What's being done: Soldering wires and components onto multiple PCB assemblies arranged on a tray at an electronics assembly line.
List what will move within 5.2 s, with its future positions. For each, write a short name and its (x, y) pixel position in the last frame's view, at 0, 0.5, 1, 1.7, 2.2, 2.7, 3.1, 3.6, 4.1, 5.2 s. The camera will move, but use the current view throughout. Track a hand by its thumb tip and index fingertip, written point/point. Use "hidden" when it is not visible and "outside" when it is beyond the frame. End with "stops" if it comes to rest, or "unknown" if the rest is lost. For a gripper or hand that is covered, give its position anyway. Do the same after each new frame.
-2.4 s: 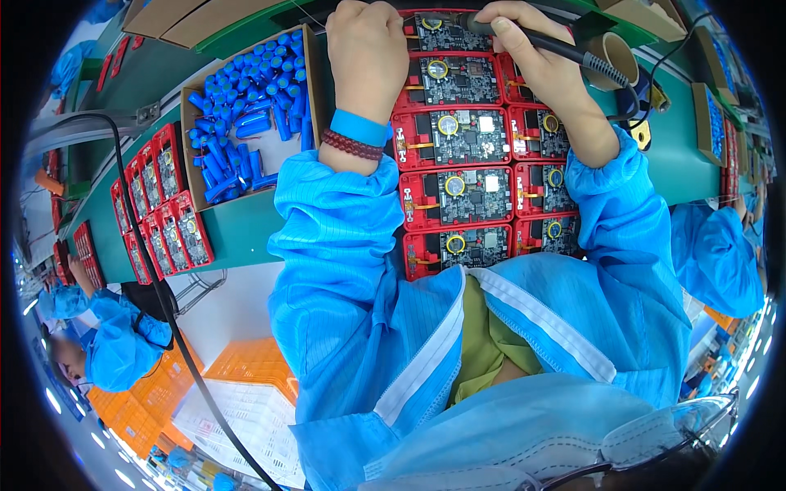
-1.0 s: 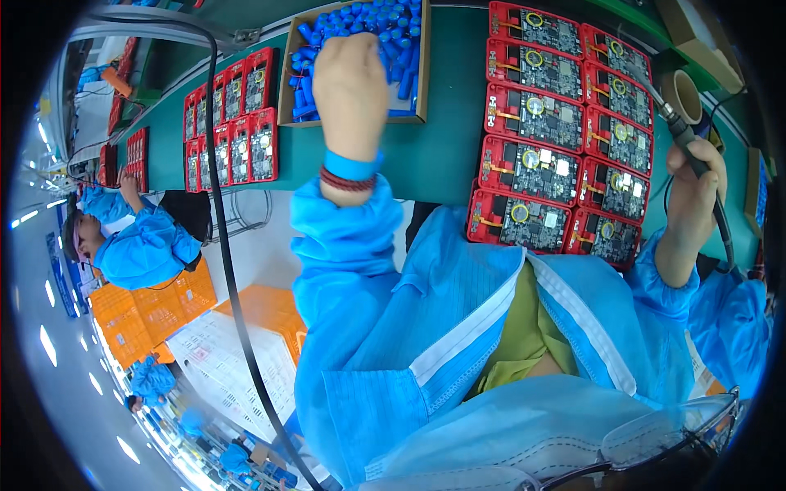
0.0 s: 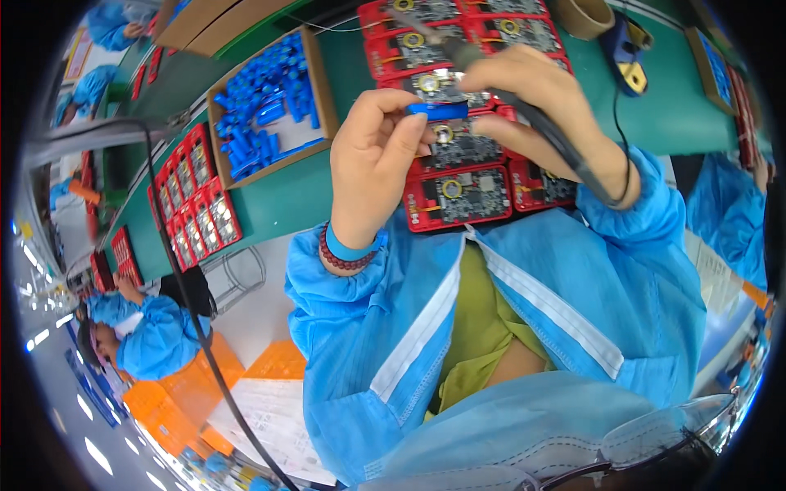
soldering iron: (516, 103) (537, 115) (559, 124) (542, 135) (680, 23) hidden (551, 201) (529, 192) stops
blue cylindrical battery: (438, 110) (482, 135) hidden hidden hidden hidden hidden hidden hidden hidden
left hand: (410, 113)/(410, 98) (488, 136)/(488, 120) (502, 146)/(505, 145) (496, 136)/(497, 131) (415, 93)/(415, 96) (392, 148)/(390, 151) (419, 183)/(418, 182) stops
right hand: (485, 122)/(472, 84) (502, 121)/(494, 98) (533, 143)/(533, 121) (529, 146)/(520, 123) outside unknown

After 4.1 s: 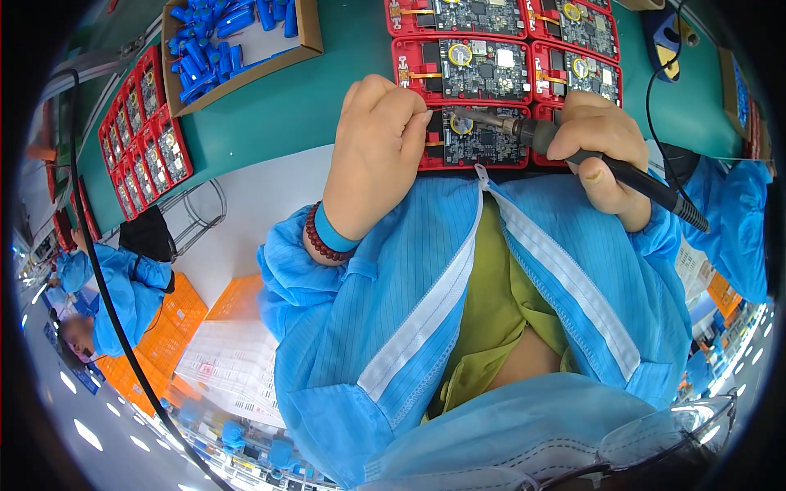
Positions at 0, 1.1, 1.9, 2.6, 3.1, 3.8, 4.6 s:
soldering iron: (575, 149) (570, 142) (593, 135) (677, 84) (682, 93) (586, 62) (599, 64)
blue cylindrical battery: hidden hidden hidden hidden hidden (529, 69) (548, 81)
left hand: (418, 115)/(418, 111) (418, 116)/(418, 112) (420, 118)/(419, 114) (249, 22)/(246, 11) (252, 21)/(246, 10) (517, 47)/(521, 45) (522, 52)/(521, 45)
right hand: (574, 173)/(554, 150) (571, 159)/(550, 142) (620, 174)/(582, 138) (724, 157)/(688, 93) (723, 162)/(676, 83) (543, 83)/(556, 30) (562, 64)/(576, 27)

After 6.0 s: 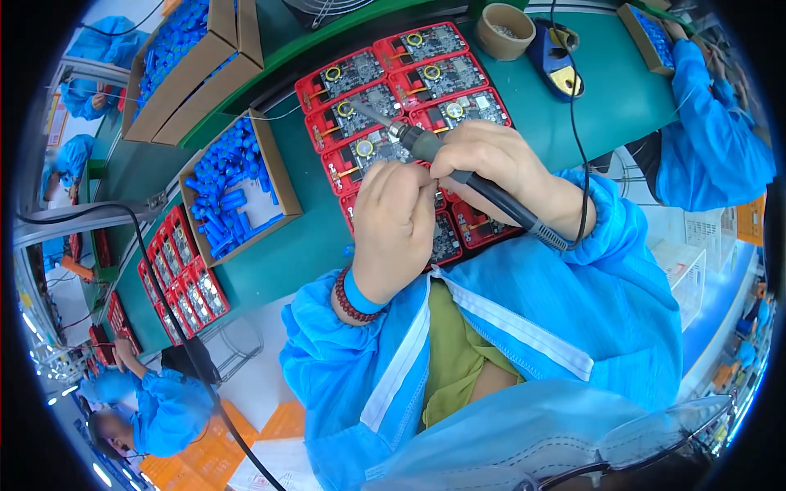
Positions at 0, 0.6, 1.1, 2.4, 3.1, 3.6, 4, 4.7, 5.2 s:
soldering iron: (457, 171) (468, 167) (555, 81) (448, 172) (443, 175) (444, 172) (442, 170) (467, 127) (524, 70)
left hand: (430, 185)/(429, 183) (434, 177)/(435, 174) (334, 173)/(337, 174) (360, 196)/(357, 194) (362, 194)/(359, 194) (361, 196)/(359, 195) (361, 195)/(359, 194) (361, 196)/(358, 195) (252, 189)/(249, 180)
right hand: (456, 187)/(439, 167) (449, 180)/(446, 163) (528, 78)/(526, 59) (447, 184)/(441, 179) (438, 186)/(435, 181) (442, 181)/(435, 177) (439, 180)/(433, 176) (514, 151)/(469, 123) (591, 128)/(534, 77)

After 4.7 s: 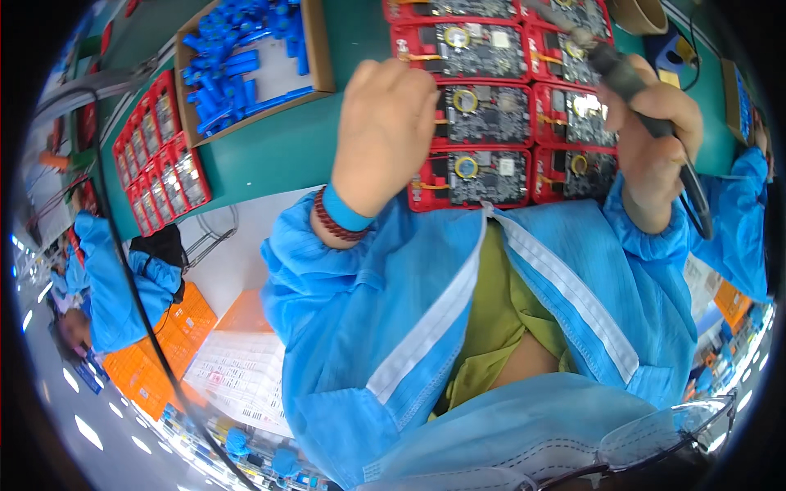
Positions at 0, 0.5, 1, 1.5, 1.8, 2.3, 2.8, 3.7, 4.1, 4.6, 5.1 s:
soldering iron: (636, 96) (699, 85) (682, 82) (603, 59) (572, 79) (624, 63) (648, 75) (599, 102) (590, 101) hidden hidden
blue cylindrical battery: hidden hidden hidden (487, 55) (514, 69) (554, 97) (533, 102) hidden hidden hidden hidden
left hand: (429, 93)/(428, 90) (278, 46)/(278, 34) (275, 17)/(267, 8) (458, 62)/(460, 47) (501, 64)/(504, 62) (547, 99)/(537, 66) (530, 81)/(528, 55) (536, 101)/(537, 100) (534, 101)/(537, 91) (463, 37)/(462, 40) (404, 25)/(400, 30)
right hand: (677, 162)/(635, 91) (724, 184)/(703, 98) (716, 161)/(683, 78) (557, 101)/(580, 53) (549, 104)/(550, 66) (584, 74)/(596, 38) (594, 67)/(620, 31) (560, 106)/(576, 78) (562, 111)/(575, 86) unknown

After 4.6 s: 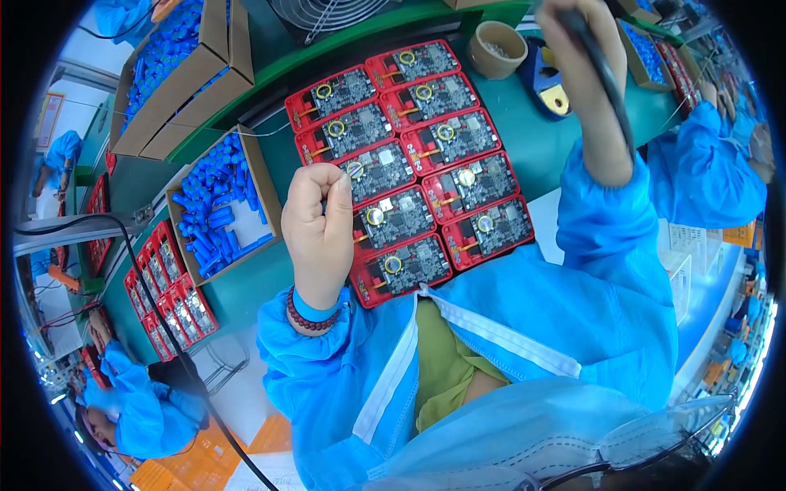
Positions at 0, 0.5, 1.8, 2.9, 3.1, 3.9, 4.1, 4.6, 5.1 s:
soldering iron: (580, 34) outside (416, 150) (435, 137) (451, 126) (484, 127) (482, 126) (468, 142) (409, 155)
blue cylindrical battery: hidden hidden hidden hidden hidden hidden hidden (221, 201) (375, 194)
left hand: (342, 177)/(344, 178) (317, 172)/(316, 175) (334, 168)/(329, 169) (334, 167)/(330, 170) (333, 169)/(329, 171) (243, 177)/(239, 169) (240, 185)/(235, 171) (207, 201)/(208, 197) (350, 181)/(352, 176)
right hand: (548, 19)/(549, 4) outside (402, 158)/(399, 154) (446, 142)/(426, 136) (495, 138)/(452, 121) (534, 143)/(477, 119) (531, 144)/(477, 119) (511, 164)/(465, 139) (392, 192)/(373, 150)

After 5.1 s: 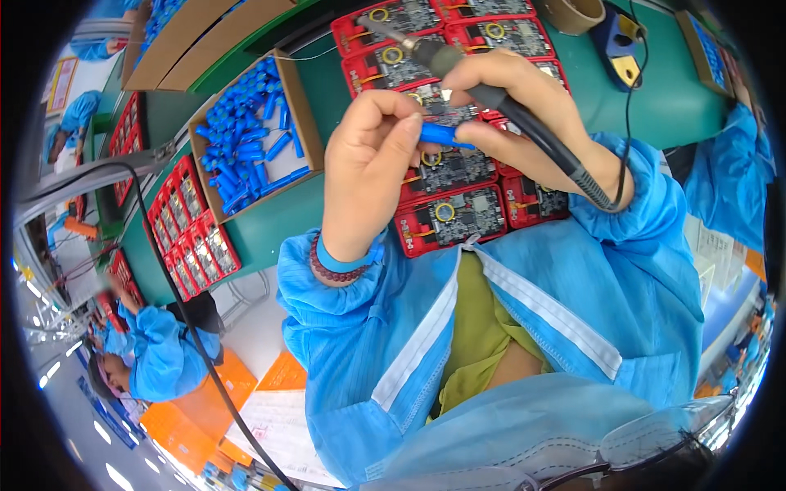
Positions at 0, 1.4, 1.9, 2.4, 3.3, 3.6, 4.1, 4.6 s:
soldering iron: (491, 96) (504, 114) (633, 57) hidden (487, 32) (484, 34) (481, 28) (476, 31)
blue cylindrical battery: (445, 135) (465, 184) (383, 147) hidden hidden hidden hidden hidden
left hand: (414, 116)/(416, 111) (467, 124)/(467, 120) (365, 85)/(367, 90) (316, 74)/(316, 76) (368, 53)/(362, 55) stops
right hand: (464, 135)/(451, 83) (497, 130)/(479, 103) (606, 34)/(603, 12) unknown

